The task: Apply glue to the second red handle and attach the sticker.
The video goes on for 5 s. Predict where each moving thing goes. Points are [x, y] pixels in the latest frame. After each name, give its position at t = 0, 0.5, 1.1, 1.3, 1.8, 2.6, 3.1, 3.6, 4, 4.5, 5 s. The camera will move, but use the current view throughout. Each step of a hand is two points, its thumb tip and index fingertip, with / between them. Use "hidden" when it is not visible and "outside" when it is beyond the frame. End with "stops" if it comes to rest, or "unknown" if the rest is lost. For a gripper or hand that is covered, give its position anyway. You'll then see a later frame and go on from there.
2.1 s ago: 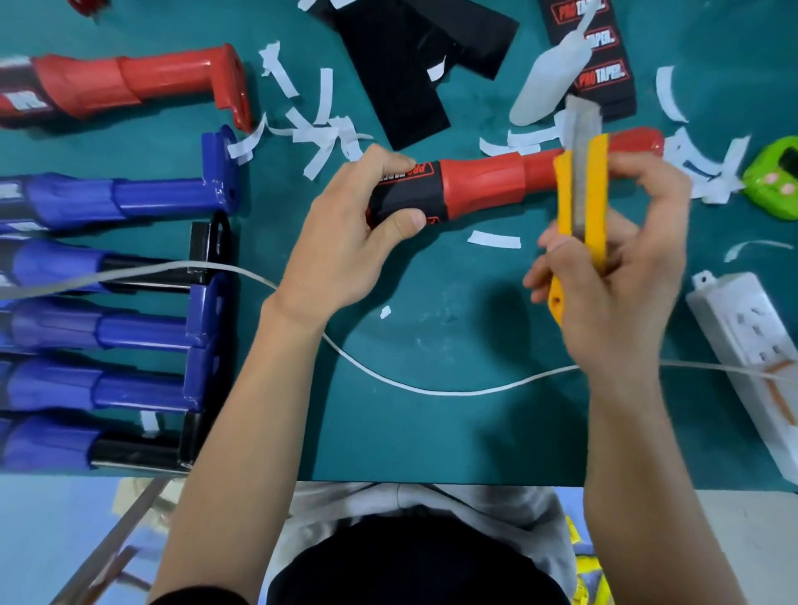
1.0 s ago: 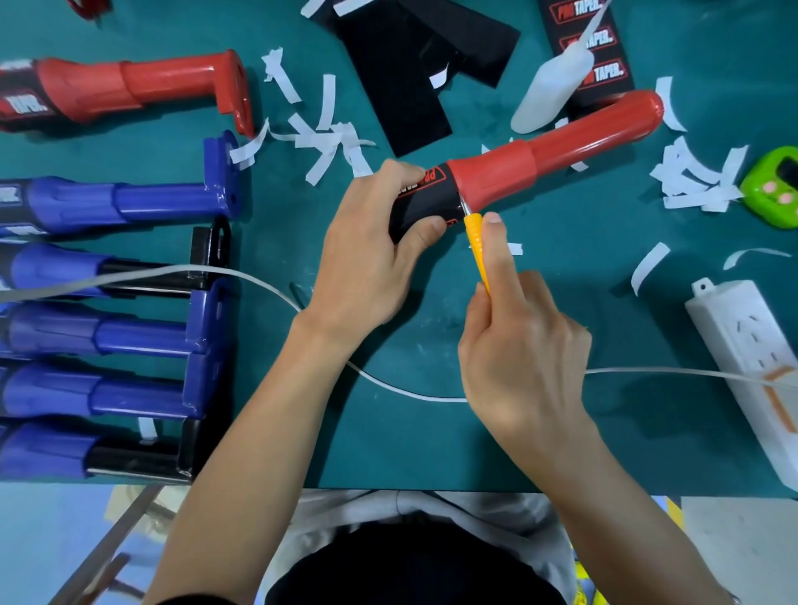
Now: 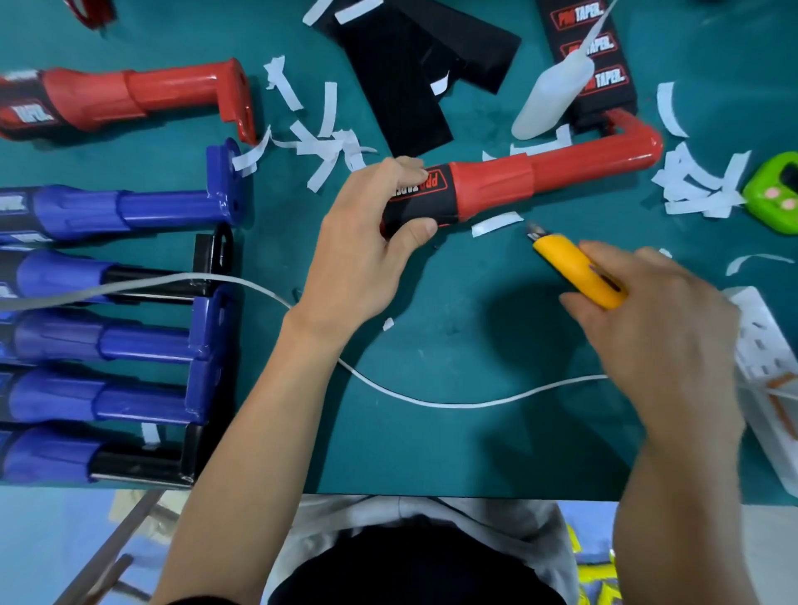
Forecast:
left hand: [423, 226]/[413, 184] [420, 216]/[413, 179] [431, 235]/[414, 177] [431, 229]/[415, 174] [423, 222]/[421, 173] [411, 249]/[406, 177] [402, 219]/[388, 222] [396, 214]/[394, 219] [390, 208]/[391, 221] [397, 218]/[394, 212] [417, 218]/[410, 161]
right hand: [566, 293]/[586, 262] [460, 232]/[471, 218] [462, 204]/[466, 213] [463, 201]/[465, 212] [452, 207]/[462, 209] [461, 204]/[454, 158] [464, 205]/[457, 159] [463, 203]/[456, 159] [437, 218]/[457, 157] [442, 202]/[456, 154] [445, 196]/[456, 154]

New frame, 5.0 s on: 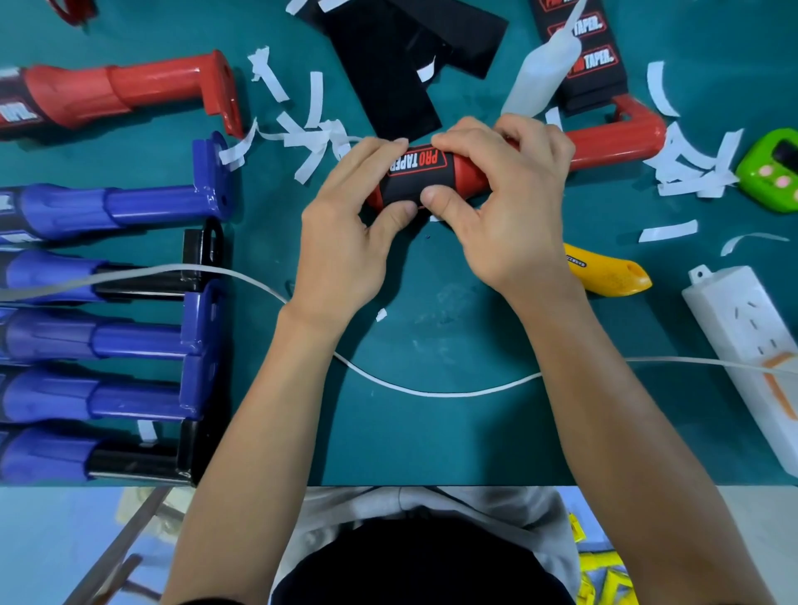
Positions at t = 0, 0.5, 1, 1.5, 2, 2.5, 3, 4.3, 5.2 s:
left hand: [407, 208]/[398, 149] [399, 207]/[405, 156] [420, 208]/[414, 142] [419, 207]/[413, 143] [414, 204]/[413, 144] [412, 202]/[416, 146] [416, 206]/[410, 145] [402, 196]/[404, 149] [424, 212]/[400, 146]
right hand: [433, 183]/[444, 141] [433, 184]/[444, 144] [438, 196]/[437, 138] [452, 194]/[444, 132] [449, 188]/[445, 135] [439, 179]/[444, 134] [432, 184]/[447, 145] [451, 200]/[468, 193] [459, 183]/[462, 192]

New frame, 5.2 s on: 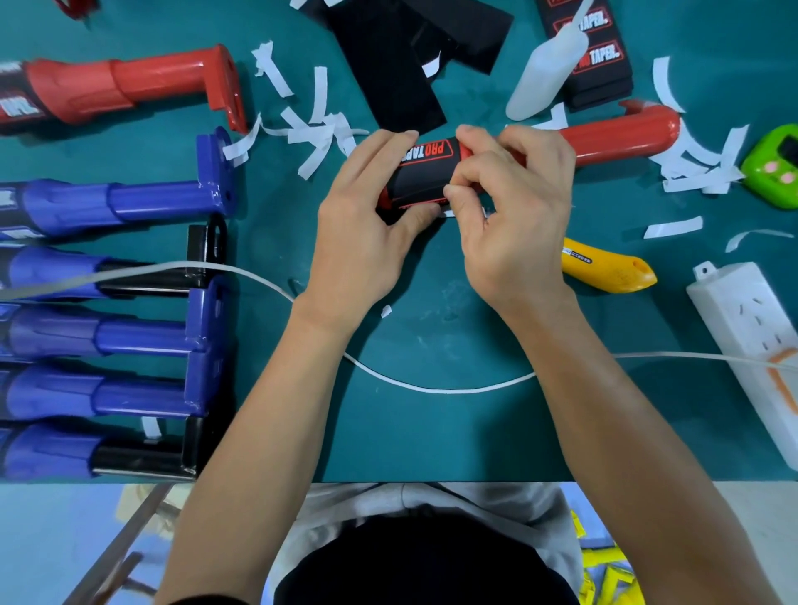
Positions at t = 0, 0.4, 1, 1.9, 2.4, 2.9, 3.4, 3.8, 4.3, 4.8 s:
left hand: [429, 208]/[405, 142] [424, 204]/[409, 148] [419, 199]/[417, 149] [405, 210]/[390, 171] [397, 204]/[389, 211] [398, 195]/[390, 200] [402, 197]/[401, 143] [402, 193]/[410, 138] [426, 217]/[415, 137] [433, 199]/[417, 140]
right hand: [465, 179]/[468, 188] [464, 181]/[469, 190] [461, 186]/[470, 185] [464, 175]/[454, 134] [463, 176]/[452, 136] [464, 175]/[453, 134] [464, 173]/[455, 132] [434, 194]/[456, 129] [444, 180]/[454, 129] [444, 180]/[453, 128]

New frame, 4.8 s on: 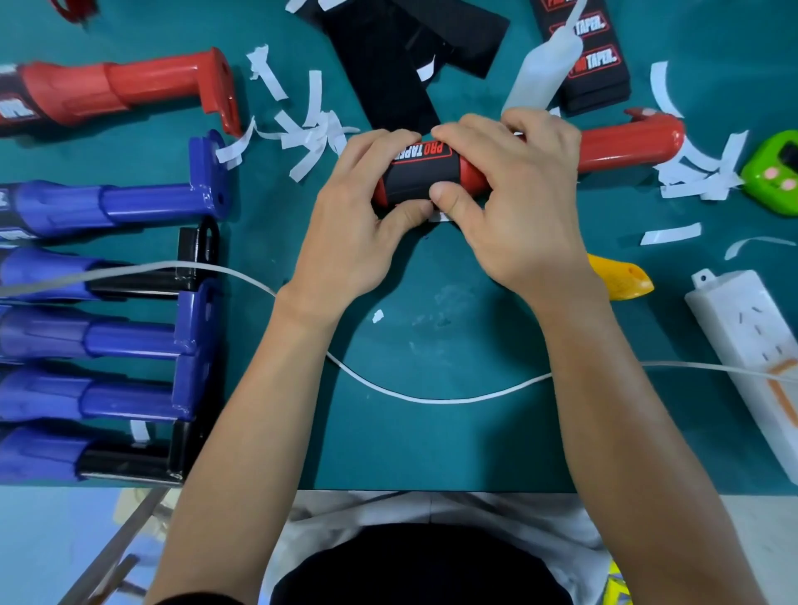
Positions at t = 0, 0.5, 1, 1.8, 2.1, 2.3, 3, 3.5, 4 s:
translucent glue bottle: [545, 72] [545, 72] [545, 72] [541, 25] [530, 175] [503, 197] [527, 215] [543, 170] [565, 126]
left hand: [426, 203]/[411, 144] [424, 204]/[411, 144] [429, 211]/[419, 144] [431, 216]/[417, 151] [430, 217]/[418, 153] [434, 216]/[419, 153] [431, 219]/[416, 157] [429, 216]/[397, 158] [430, 213]/[399, 158]
right hand: [437, 184]/[445, 131] [440, 194]/[472, 128] [442, 191]/[472, 131] [539, 25]/outside [506, 188]/[536, 131] [478, 213]/[484, 179] [485, 244]/[513, 197] [520, 198]/[535, 148] [540, 144]/[534, 133]

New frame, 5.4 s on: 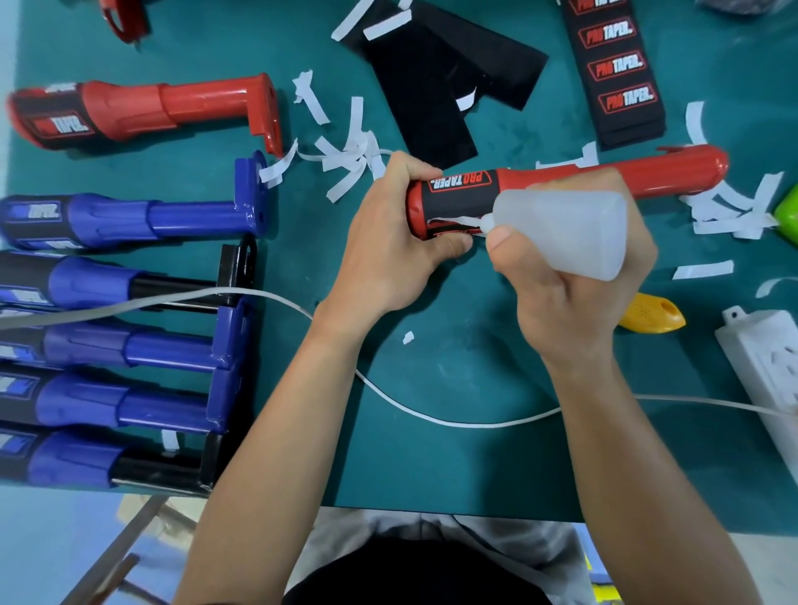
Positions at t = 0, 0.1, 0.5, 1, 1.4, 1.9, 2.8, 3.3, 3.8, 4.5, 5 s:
translucent glue bottle: [559, 231] [560, 231] [558, 230] [556, 233] [560, 234] [557, 232] [555, 232] [555, 232] [564, 229] [584, 224] [592, 226]
right hand: [504, 217]/[526, 203] [503, 215]/[523, 212] [503, 217]/[508, 221] [500, 220]/[509, 223] [502, 223]/[514, 222] [501, 221]/[516, 218] [500, 215]/[520, 214] [503, 221]/[507, 223] [508, 216]/[528, 211] [526, 211]/[553, 207] [532, 210]/[564, 204]

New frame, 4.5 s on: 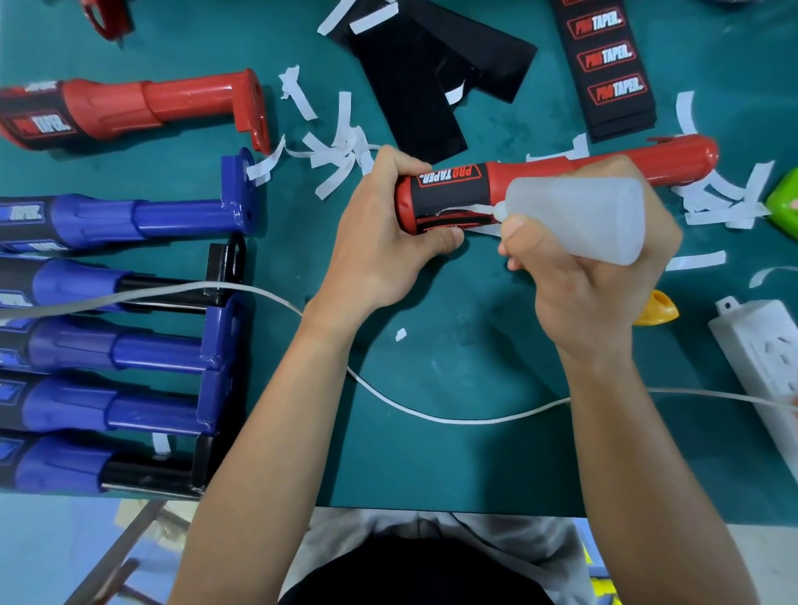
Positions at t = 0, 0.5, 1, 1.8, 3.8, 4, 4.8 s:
translucent glue bottle: [574, 216] [581, 217] [586, 218] [606, 212] hidden [641, 213] [661, 188]
right hand: [515, 204]/[542, 199] [522, 202]/[553, 195] [525, 207]/[548, 207] [547, 198]/[572, 202] unknown

